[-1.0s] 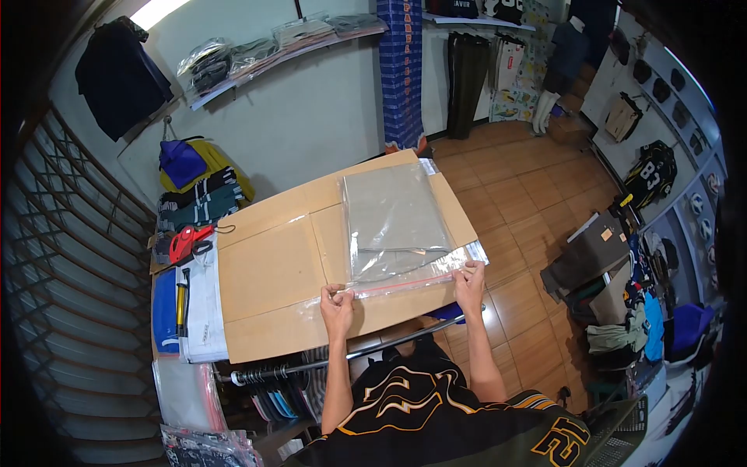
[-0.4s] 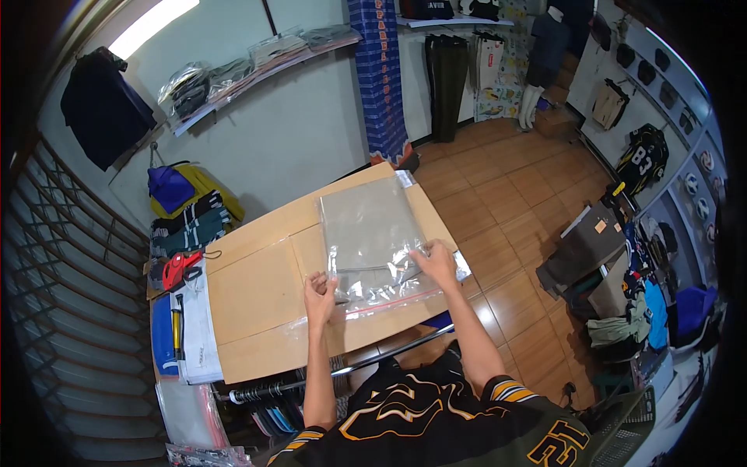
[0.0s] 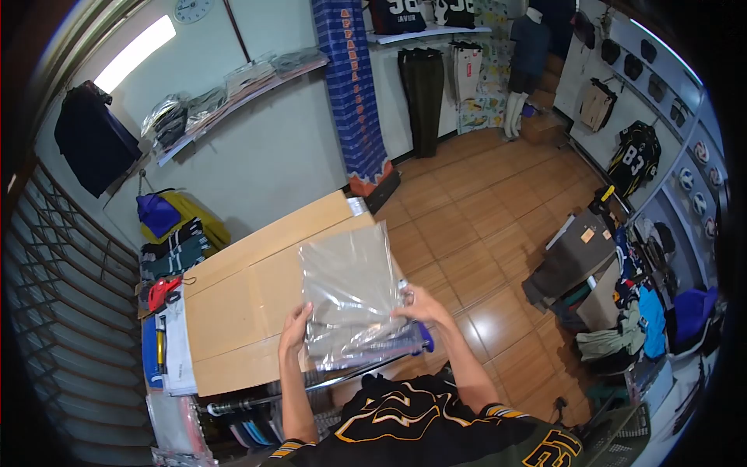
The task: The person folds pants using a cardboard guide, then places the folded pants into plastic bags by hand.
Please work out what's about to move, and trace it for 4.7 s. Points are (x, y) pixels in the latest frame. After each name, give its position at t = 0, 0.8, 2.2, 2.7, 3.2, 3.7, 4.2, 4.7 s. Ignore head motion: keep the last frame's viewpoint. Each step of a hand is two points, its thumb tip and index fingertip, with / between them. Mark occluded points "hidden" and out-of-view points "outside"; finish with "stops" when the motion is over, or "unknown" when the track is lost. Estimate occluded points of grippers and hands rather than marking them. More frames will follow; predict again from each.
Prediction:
beige pants in clear plastic bag: (351, 297) (493, 288) (410, 123) (363, 83) (302, 55) (294, 59) stops
left hand: (311, 304)/(307, 303) (480, 265)/(475, 255) (390, 119)/(384, 118) (343, 86)/(340, 86) (282, 56)/(281, 57) (276, 60)/(270, 59) (271, 56)/(263, 56) (349, 200)/(352, 201)
right hand: (393, 313)/(401, 296) (528, 285)/(519, 291) (429, 110)/(425, 111) (377, 68)/(373, 69) (315, 43)/(315, 44) (305, 49)/(307, 51) (318, 44)/(321, 41) (408, 171)/(409, 172)

